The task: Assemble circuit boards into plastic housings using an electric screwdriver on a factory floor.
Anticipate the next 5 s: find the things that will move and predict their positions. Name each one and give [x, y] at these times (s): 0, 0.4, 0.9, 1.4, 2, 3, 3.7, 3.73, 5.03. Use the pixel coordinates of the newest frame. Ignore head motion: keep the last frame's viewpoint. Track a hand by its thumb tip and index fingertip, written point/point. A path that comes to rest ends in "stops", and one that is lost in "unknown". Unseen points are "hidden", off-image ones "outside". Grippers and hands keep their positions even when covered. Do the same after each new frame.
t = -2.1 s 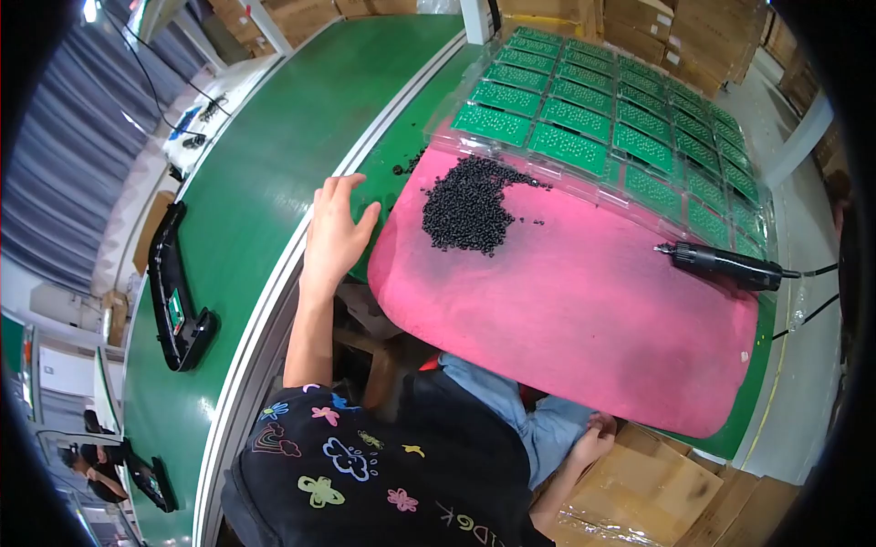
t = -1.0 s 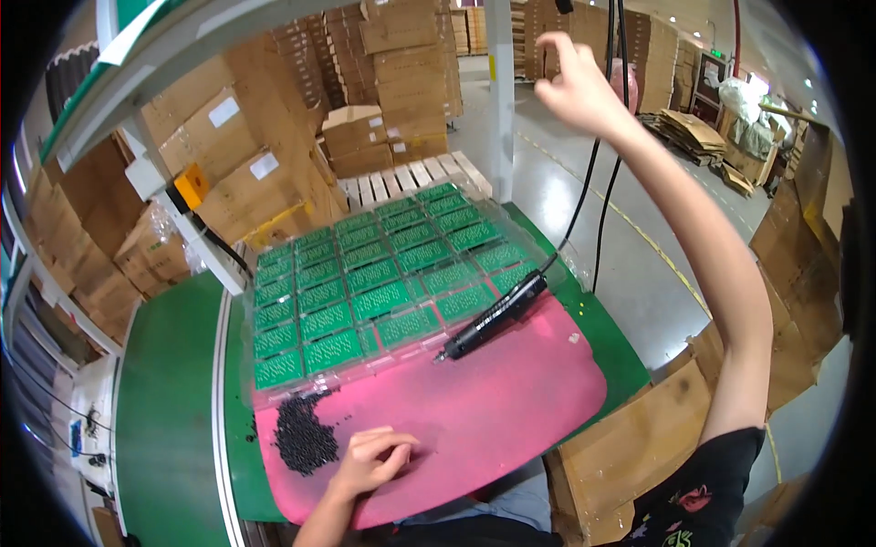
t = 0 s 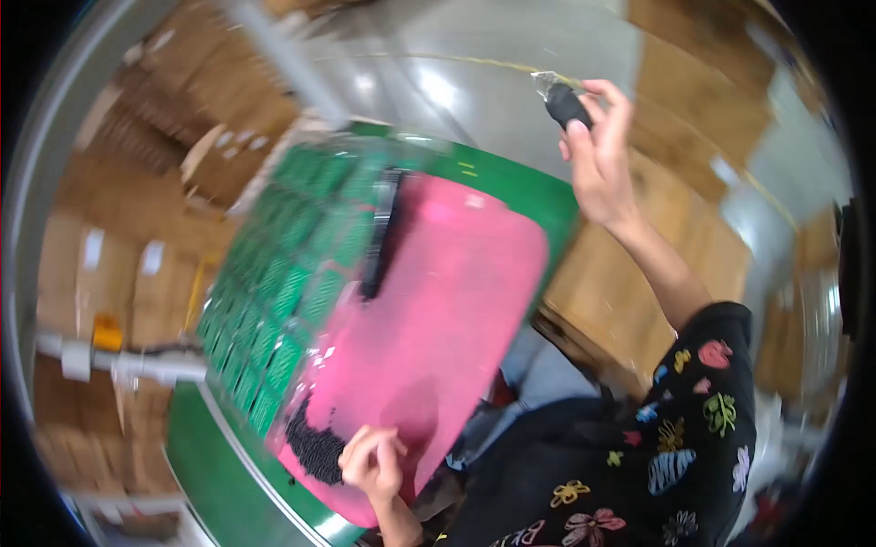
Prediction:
small black box cutter: [565, 105] [691, 246] [704, 212] [693, 193] [719, 207] [671, 292] [641, 374] [640, 377] [621, 381]
left hand: [386, 434]/[394, 432] [566, 410]/[573, 409] [531, 391]/[536, 391] [518, 381]/[522, 382] [510, 377]/[516, 377] [595, 345]/[580, 341] [583, 348]/[587, 342] [583, 348]/[587, 341] [592, 352]/[601, 347]
right hand: [579, 123]/[585, 95] [689, 250]/[697, 245] [700, 215]/[708, 216] [704, 206]/[694, 188] [725, 224]/[723, 214] [674, 291]/[675, 291] [641, 377]/[643, 371] [639, 380]/[642, 374] [609, 382]/[622, 376]

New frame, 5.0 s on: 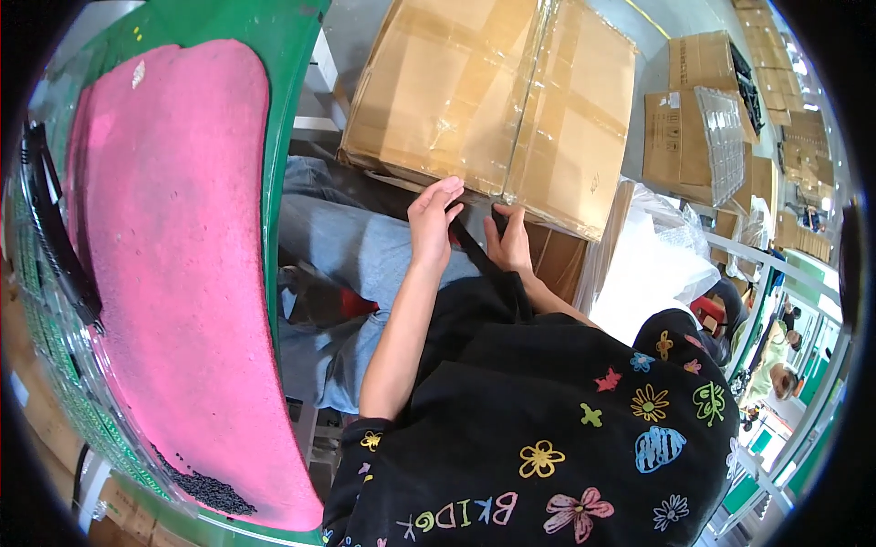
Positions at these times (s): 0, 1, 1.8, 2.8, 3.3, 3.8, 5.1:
small black box cutter: [498, 216] [490, 210] [485, 208] [576, 191] [505, 184] [522, 194] [641, 207]
large taped cardboard box: [495, 103] [495, 103] [495, 103] [501, 106] [503, 95] [503, 92] [526, 101]
left hand: [443, 189]/[455, 178] [442, 193]/[450, 181] [449, 200]/[450, 173] [429, 205]/[409, 156] [415, 205]/[397, 149] [407, 206]/[385, 147] [383, 150]/[342, 157]
right hand: [481, 220]/[498, 206] [478, 206]/[484, 213] [488, 200]/[482, 215] [557, 183]/[555, 200] [500, 188]/[498, 170] [530, 206]/[534, 192] [634, 211]/[643, 210]

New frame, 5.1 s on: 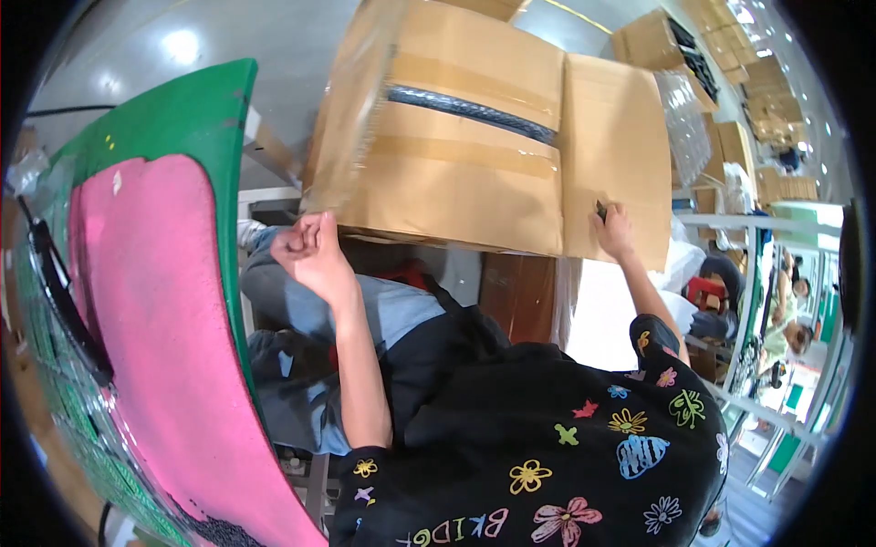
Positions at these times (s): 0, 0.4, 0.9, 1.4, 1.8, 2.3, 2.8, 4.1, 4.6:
small black box cutter: [601, 211] [559, 205] [564, 218] [563, 211] [570, 209] [582, 166] [615, 211] [469, 190] [438, 226]
large taped cardboard box: [472, 137] [440, 135] [470, 131] [472, 138] [489, 129] [455, 123] [439, 136] [416, 140] [414, 148]
left hand: [331, 219]/[297, 232] [272, 196]/[283, 215] [306, 207]/[334, 191] [376, 198]/[384, 223] [364, 143]/[348, 151] [311, 215]/[311, 226] [284, 204]/[293, 193] [304, 245]/[306, 244] [271, 233]/[279, 228]
right hand: [594, 216]/[604, 213] [555, 206]/[564, 194] [562, 219]/[568, 208] [562, 209]/[569, 202] [564, 202]/[569, 203] [569, 159]/[570, 164] [628, 191]/[620, 186] [463, 205]/[472, 179] [424, 231]/[435, 218]

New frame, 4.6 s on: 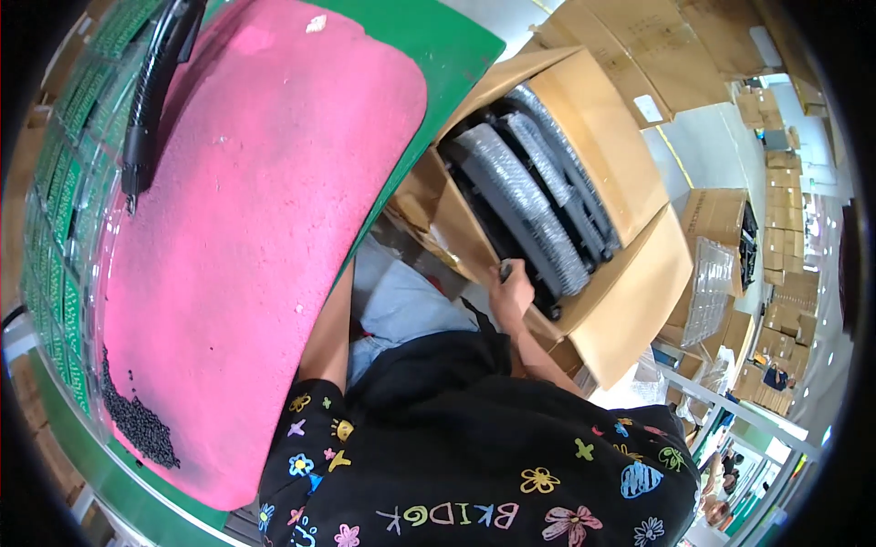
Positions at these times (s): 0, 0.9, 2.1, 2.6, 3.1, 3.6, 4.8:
small black box cutter: [505, 271] [715, 245] [166, 528] [172, 513] [179, 497] stops
large taped cardboard box: [534, 198] [539, 202] [483, 255] stops
glossy black plastic housing: [490, 232] [490, 232] [515, 206] [584, 172] [456, 3] [265, 251] [272, 262]
green circuit board: hidden hidden [42, 252] [42, 252] [42, 252] [42, 252] [102, 364]
left hand: [362, 178]/[372, 179] [365, 190]/[375, 191] [163, 520]/[160, 523] [167, 491]/[149, 503] unknown
right hand: [493, 267]/[509, 263] [701, 223]/[708, 227] [503, 217]/[510, 206] [633, 193]/[632, 166] [672, 32]/outside [251, 151]/[236, 141] [96, 340]/[71, 362]

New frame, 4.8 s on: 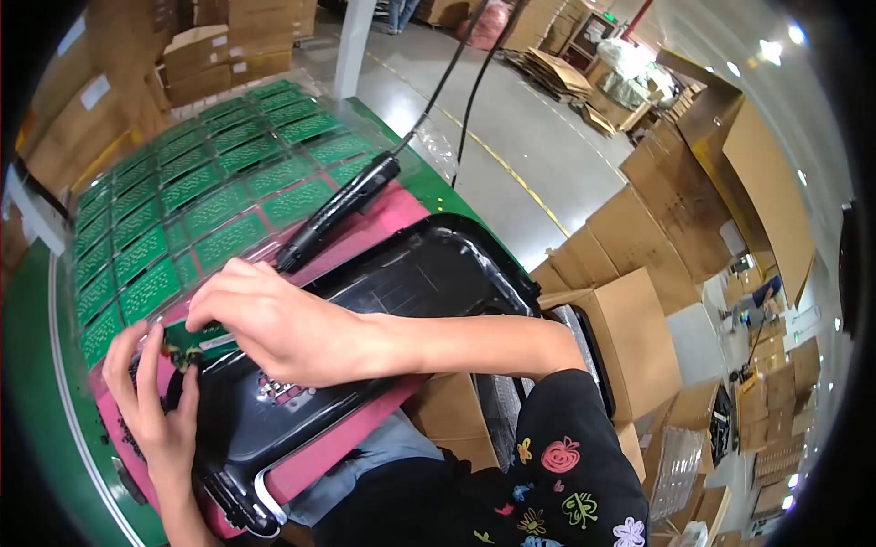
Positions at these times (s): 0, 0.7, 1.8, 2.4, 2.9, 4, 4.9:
glossy black plastic housing: [349, 349] [349, 349] [349, 349] [349, 349] [326, 370] [293, 382] [293, 382]
green circuit board: [196, 343] [292, 363] [294, 370] [298, 370] [287, 367] stops
black electric screwdriver: [338, 212] [338, 212] [338, 212] [338, 212] [338, 212] [283, 268] [287, 371]
left hand: [182, 373]/[150, 327] [254, 401]/[224, 351] [279, 420]/[254, 364] [280, 421]/[253, 363] [276, 402]/[247, 357] [259, 390]/[233, 376] [267, 399]/[260, 386]
right hand: [231, 327]/[200, 320] [349, 319]/[329, 311] unknown

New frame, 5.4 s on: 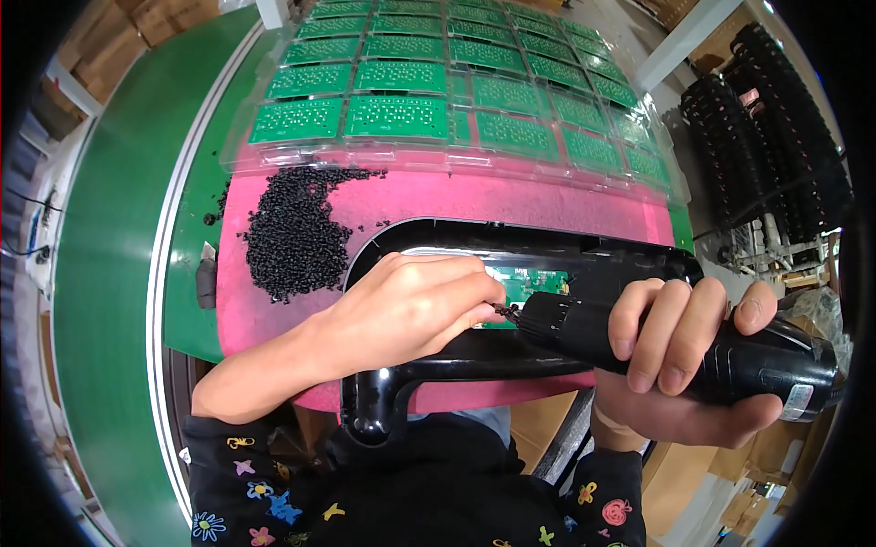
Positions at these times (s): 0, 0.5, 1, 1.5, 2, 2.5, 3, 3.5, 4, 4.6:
black electric screwdriver: [671, 345] [684, 343] [690, 279] [674, 275] [682, 292] [667, 346] [665, 303] [631, 260] [628, 261] [658, 322]
left hand: [488, 316]/[491, 297] [484, 302]/[488, 289] [475, 329]/[471, 314] [468, 322]/[461, 312] [475, 320]/[469, 306] [494, 333]/[494, 304] [470, 280]/[466, 271] [466, 260]/[471, 251] [470, 294]/[464, 282] [477, 313]/[477, 295]
right hand: [773, 428]/[753, 304] [769, 415]/[745, 291] [730, 278]/[688, 234] [716, 271]/[671, 226] [742, 311]/[696, 242] [775, 422]/[763, 315] [767, 351]/[706, 237] [649, 266]/[596, 209] [662, 266]/[605, 207] [772, 373]/[728, 271]

